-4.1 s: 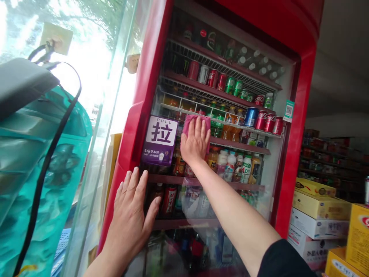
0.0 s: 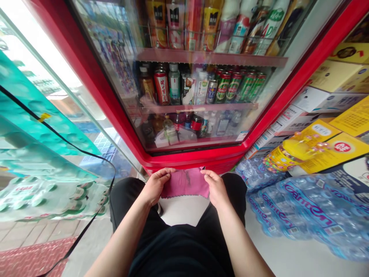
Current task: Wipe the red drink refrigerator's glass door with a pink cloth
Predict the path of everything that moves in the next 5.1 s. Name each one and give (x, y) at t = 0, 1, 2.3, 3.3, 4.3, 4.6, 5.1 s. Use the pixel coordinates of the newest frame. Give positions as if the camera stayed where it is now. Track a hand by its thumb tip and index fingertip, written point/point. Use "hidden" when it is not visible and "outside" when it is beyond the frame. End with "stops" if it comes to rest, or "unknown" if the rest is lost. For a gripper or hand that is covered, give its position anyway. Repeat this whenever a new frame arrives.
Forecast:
pink cloth: (185, 183) (156, 119) (140, 56) outside outside outside outside
left hand: (173, 172)/(174, 169) (132, 111)/(133, 107) (135, 80)/(130, 51) outside outside outside outside
right hand: (204, 174)/(201, 172) (176, 119)/(174, 111) (152, 88)/(140, 61) (108, 1)/outside outside outside outside

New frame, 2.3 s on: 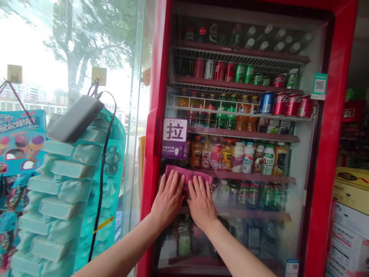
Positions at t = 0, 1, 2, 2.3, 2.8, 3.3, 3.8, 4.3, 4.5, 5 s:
pink cloth: (188, 178) (185, 144) (222, 122) (202, 124) (231, 124) (227, 159) (198, 156) (230, 151) (198, 150) (270, 147)
left hand: (181, 194)/(184, 177) (178, 159)/(180, 141) (216, 134)/(219, 120) (197, 137)/(200, 122) (228, 136)/(229, 121) (219, 177)/(225, 163) (190, 174)/(186, 166) (199, 183)/(195, 173) (201, 175)/(196, 155) (207, 164)/(203, 145)
right hand: (190, 198)/(187, 180) (182, 159)/(182, 143) (219, 136)/(221, 122) (200, 139)/(201, 123) (231, 136)/(229, 122) (227, 166)/(226, 160) (186, 172)/(182, 161) (221, 161)/(228, 144) (192, 170)/(189, 155) (249, 152)/(263, 142)

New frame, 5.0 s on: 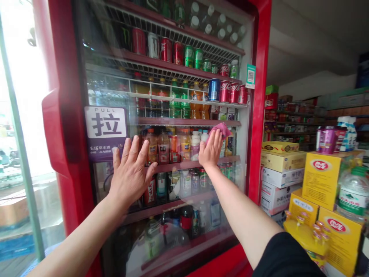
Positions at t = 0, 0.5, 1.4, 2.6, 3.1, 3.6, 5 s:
pink cloth: (218, 134) (147, 130) (184, 134) (228, 138) (207, 151) (245, 157) (175, 122)
left hand: (155, 162)/(148, 140) (169, 156)/(160, 133) (188, 153)/(181, 131) (192, 162)/(187, 142) (201, 170)/(197, 149) (174, 180)/(169, 160) (105, 190)/(84, 166)
right hand: (202, 141)/(212, 129) (148, 159)/(130, 147) (175, 157)/(173, 139) (209, 152)/(222, 138) (198, 172)/(199, 154) (229, 160)/(245, 153) (156, 136)/(169, 120)

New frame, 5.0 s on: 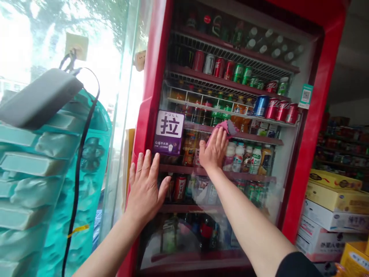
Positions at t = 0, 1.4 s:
pink cloth: (223, 131) (203, 162)
right hand: (203, 140)/(217, 128) (191, 175)/(194, 159)

